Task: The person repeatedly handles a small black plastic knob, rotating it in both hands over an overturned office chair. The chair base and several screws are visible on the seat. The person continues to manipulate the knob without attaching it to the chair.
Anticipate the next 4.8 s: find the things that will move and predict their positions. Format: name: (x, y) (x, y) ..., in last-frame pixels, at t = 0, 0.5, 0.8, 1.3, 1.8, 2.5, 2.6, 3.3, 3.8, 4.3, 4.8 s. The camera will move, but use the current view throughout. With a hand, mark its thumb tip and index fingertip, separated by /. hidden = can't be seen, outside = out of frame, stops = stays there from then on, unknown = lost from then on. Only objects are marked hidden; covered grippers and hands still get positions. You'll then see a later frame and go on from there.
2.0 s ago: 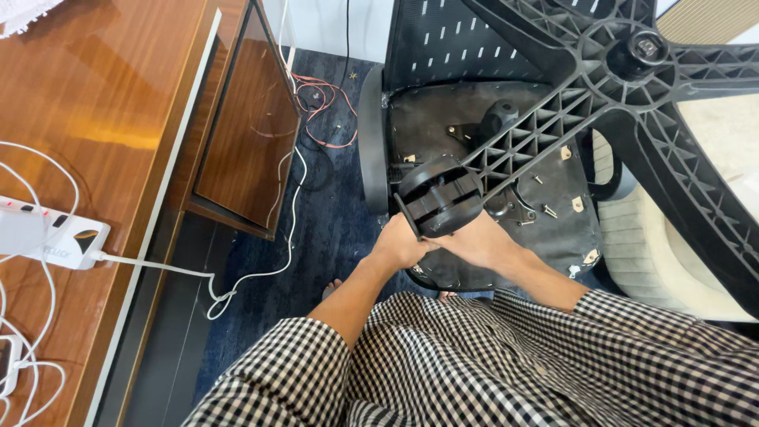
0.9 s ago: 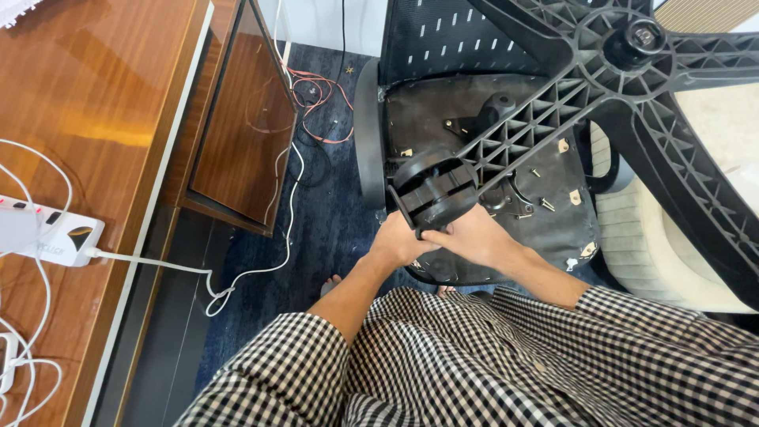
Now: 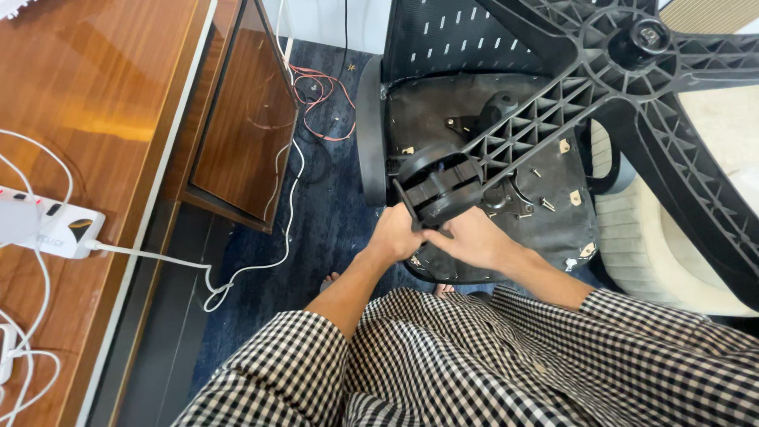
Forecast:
left hand: (434, 234)/(430, 204) (432, 234)/(427, 203) (433, 239)/(432, 220) (429, 237)/(425, 207) (434, 246)/(433, 219) (431, 242)/(430, 211) (433, 247)/(432, 210) (428, 236)/(422, 215) (432, 250)/(425, 225) (431, 241)/(424, 212) (428, 234)/(420, 210)

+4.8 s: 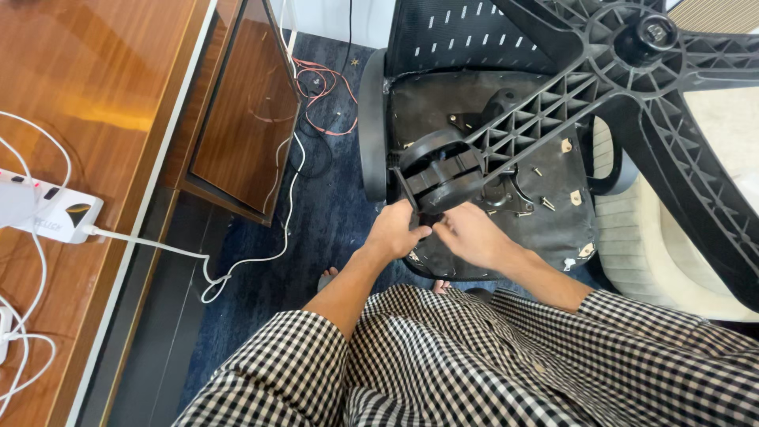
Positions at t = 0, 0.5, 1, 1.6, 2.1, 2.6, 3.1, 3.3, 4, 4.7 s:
left hand: (429, 231)/(422, 206) (437, 236)/(435, 210) (440, 242)/(437, 214) (431, 228)/(429, 200) (432, 233)/(426, 204) (440, 235)/(427, 210) (435, 225)/(434, 196) (435, 237)/(428, 206) (434, 237)/(432, 215) (435, 236)/(435, 214)
right hand: (432, 227)/(431, 217) (435, 231)/(435, 219) (435, 229)/(438, 219) (432, 222)/(430, 213) (434, 226)/(436, 220) (436, 227)/(447, 216) (435, 223)/(439, 203) (434, 228)/(438, 208) (436, 230)/(440, 210) (438, 233)/(445, 212)

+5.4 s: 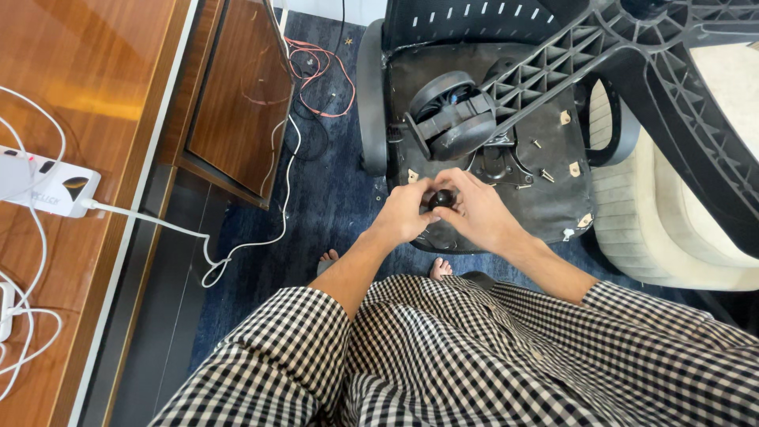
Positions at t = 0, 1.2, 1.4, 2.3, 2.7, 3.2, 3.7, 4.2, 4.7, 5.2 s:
left hand: (438, 215)/(440, 189) (438, 219)/(433, 189) (439, 222)/(433, 194) (439, 226)/(432, 199) (438, 226)/(430, 195) (439, 228)/(433, 203) (441, 223)/(430, 194) (440, 227)/(426, 201) (431, 226)/(427, 201) (437, 218)/(429, 183)
right hand: (439, 213)/(441, 183) (435, 213)/(436, 188) (435, 208)/(444, 187) (432, 215)/(445, 191) (431, 216)/(445, 192) (427, 219)/(441, 194) (430, 217)/(440, 192) (426, 220)/(437, 197) (429, 224)/(427, 194) (431, 221)/(428, 188)

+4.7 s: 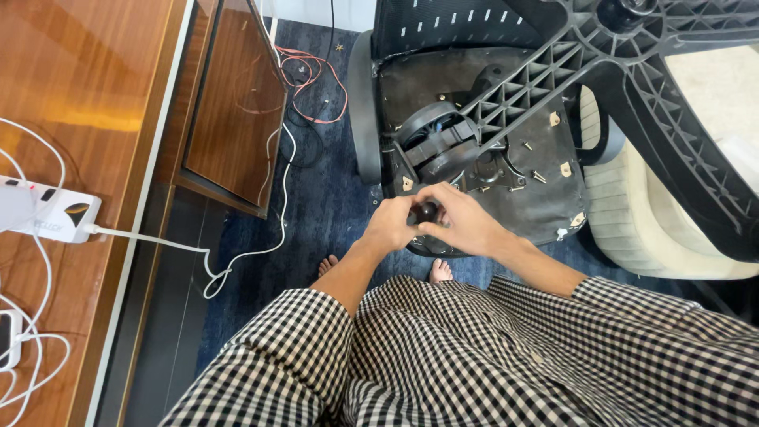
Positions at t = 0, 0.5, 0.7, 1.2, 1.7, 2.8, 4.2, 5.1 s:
left hand: (427, 231)/(422, 206) (432, 223)/(423, 188) (431, 230)/(426, 192) (433, 235)/(426, 200) (434, 239)/(431, 213) (437, 236)/(427, 211) (438, 236)/(431, 209) (430, 231)/(423, 205)
right hand: (423, 230)/(420, 201) (425, 227)/(421, 195) (426, 226)/(432, 201) (426, 225)/(432, 199) (426, 226)/(432, 203) (426, 224)/(433, 207) (431, 226)/(442, 203) (435, 227)/(427, 205)

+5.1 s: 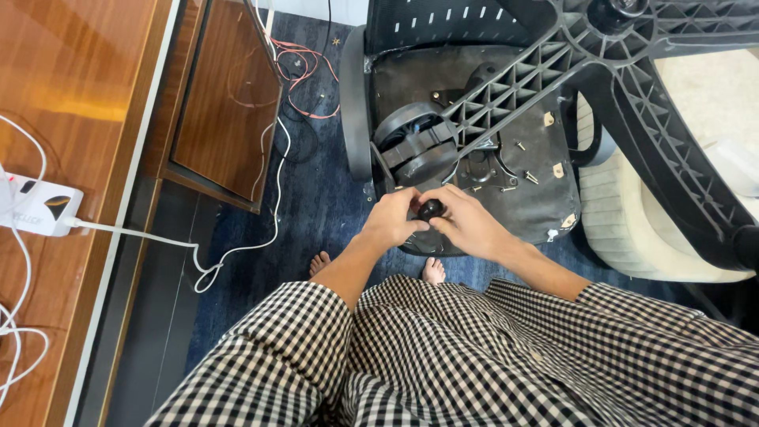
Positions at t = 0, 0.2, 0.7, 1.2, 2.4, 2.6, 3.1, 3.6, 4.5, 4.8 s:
left hand: (426, 228)/(419, 202) (427, 235)/(426, 209) (433, 231)/(427, 204) (430, 229)/(424, 204) (426, 222)/(422, 201) (431, 227)/(429, 183) (430, 223)/(424, 200) (427, 226)/(427, 201) (431, 233)/(426, 204) (434, 229)/(426, 186)
right hand: (430, 224)/(423, 202) (426, 224)/(442, 204) (428, 224)/(441, 202) (426, 222)/(444, 199) (423, 226)/(420, 200) (425, 223)/(424, 201) (425, 224)/(428, 197) (425, 225)/(429, 199) (425, 227)/(437, 203) (430, 221)/(429, 197)

